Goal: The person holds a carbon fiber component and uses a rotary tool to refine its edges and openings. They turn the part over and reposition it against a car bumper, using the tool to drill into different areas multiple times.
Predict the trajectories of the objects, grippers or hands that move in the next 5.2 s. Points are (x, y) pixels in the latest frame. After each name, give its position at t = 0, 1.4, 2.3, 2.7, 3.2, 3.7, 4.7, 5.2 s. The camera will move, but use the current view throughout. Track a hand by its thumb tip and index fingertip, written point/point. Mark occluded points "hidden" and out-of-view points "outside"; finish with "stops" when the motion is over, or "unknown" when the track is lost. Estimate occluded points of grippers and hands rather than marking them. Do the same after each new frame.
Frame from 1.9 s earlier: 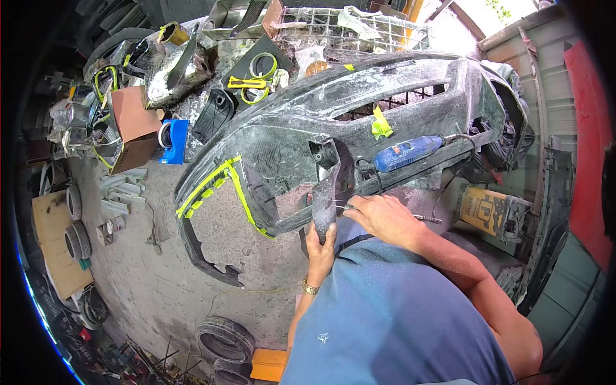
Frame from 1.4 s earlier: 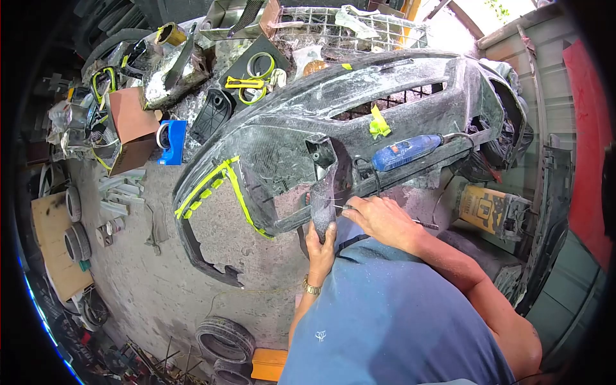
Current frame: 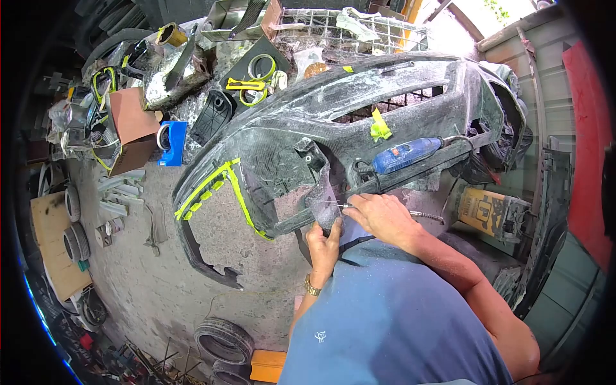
left hand: (339, 221)/(336, 218) (339, 220)/(336, 221) (339, 220)/(336, 222) (338, 221)/(336, 220) (339, 220)/(336, 221) (342, 220)/(336, 216) (343, 220)/(335, 214) (307, 209)/(313, 196)
right hand: (349, 211)/(359, 207) (348, 213)/(356, 209) (347, 213)/(356, 211) (349, 212)/(358, 209) (348, 215)/(357, 211) (356, 209)/(365, 206) (356, 204)/(360, 205) (349, 197)/(348, 205)

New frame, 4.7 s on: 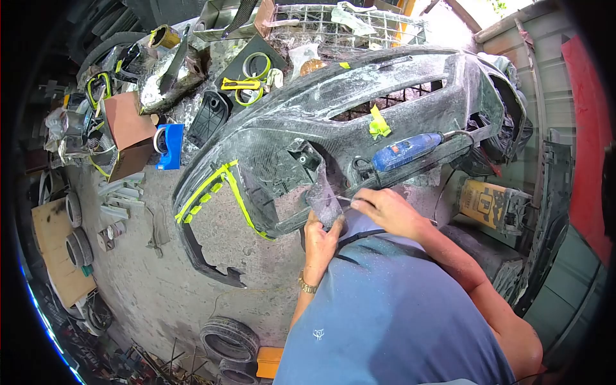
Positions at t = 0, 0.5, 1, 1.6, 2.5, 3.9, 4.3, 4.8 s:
dusty carbon fiber cover piece: (320, 187) (317, 197) (314, 206) (306, 198) (307, 200) (313, 206) stops
rotary tool flex-shaft handpiece: (375, 207) (372, 201) (374, 206) (391, 200) (379, 213) (378, 219) stops
left hand: (343, 219)/(336, 213) (307, 210)/(313, 196) (268, 201)/(294, 190) (287, 231)/(290, 210) (294, 208)/(302, 202) (309, 218)/(325, 219) stops
right hand: (356, 204)/(360, 204) (349, 197)/(349, 205) (352, 206)/(350, 211) (377, 207)/(373, 200) (352, 220)/(361, 213) stops

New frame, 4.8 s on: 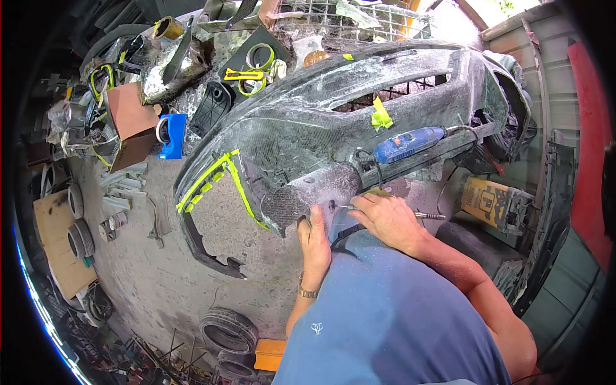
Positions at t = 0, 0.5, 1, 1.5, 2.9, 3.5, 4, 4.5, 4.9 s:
rotary tool flex-shaft handpiece: (377, 211) (379, 211) (379, 211) (379, 213) (381, 214) (381, 211) (405, 177) (431, 157) (430, 157)
left hand: (307, 207)/(324, 210) (309, 208)/(323, 207) (308, 210)/(321, 211) (310, 210)/(327, 214) (314, 212)/(332, 219) (313, 212)/(322, 209) (270, 215)/(288, 192) (245, 225)/(265, 192) (250, 214)/(273, 188)
right hand: (354, 216)/(360, 208) (354, 218)/(361, 211) (355, 217)/(364, 211) (355, 217)/(364, 211) (357, 220)/(363, 212) (357, 216)/(365, 210) (393, 173)/(386, 173) (405, 155)/(407, 156) (404, 156)/(405, 156)

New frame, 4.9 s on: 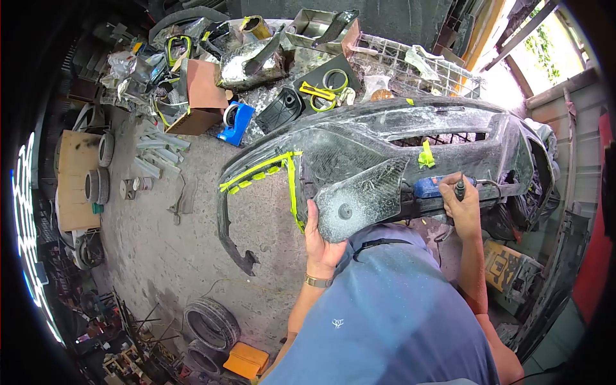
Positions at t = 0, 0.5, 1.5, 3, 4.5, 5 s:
dusty carbon fiber cover piece: (358, 199) (362, 196) (355, 195) (348, 208) (362, 219) (362, 222)
rotary tool flex-shaft handpiece: (460, 192) (458, 193) (440, 193) (437, 170) (411, 220) (408, 226)
left hand: (306, 203)/(331, 188) (308, 203)/(333, 186) (319, 205)/(332, 189) (336, 232)/(328, 211) (353, 245)/(337, 231) (353, 252)/(335, 238)
right hand: (441, 186)/(441, 187) (439, 188)/(440, 189) (415, 190)/(410, 183) (424, 173)/(427, 157) (388, 222)/(397, 219) (388, 225)/(396, 223)

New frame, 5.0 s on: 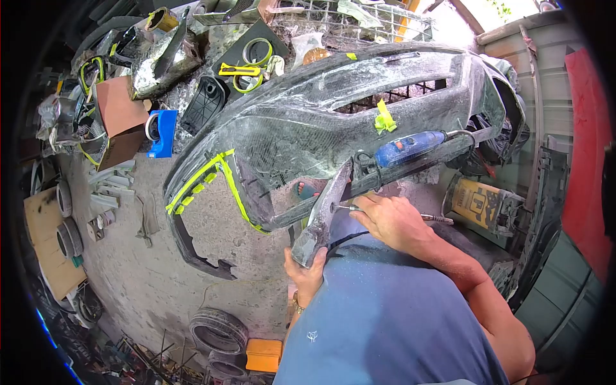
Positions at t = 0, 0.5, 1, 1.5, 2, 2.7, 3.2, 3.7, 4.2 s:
rotary tool flex-shaft handpiece: (379, 212) (379, 215) (378, 221) (377, 225) (377, 223) (378, 220) (375, 225) (376, 222) (376, 219)

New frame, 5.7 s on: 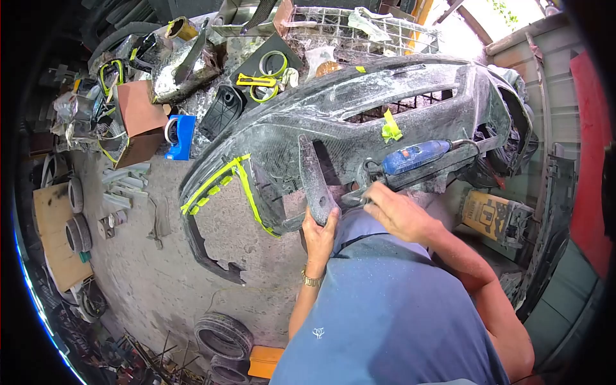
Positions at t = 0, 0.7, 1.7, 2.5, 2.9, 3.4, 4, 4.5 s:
rotary tool flex-shaft handpiece: (385, 207) (369, 192) (367, 194) (367, 199) (366, 203) (365, 200) (366, 202) (366, 206)
right hand: (368, 208)/(371, 199) (347, 200)/(355, 192) (346, 201)/(351, 193) stops

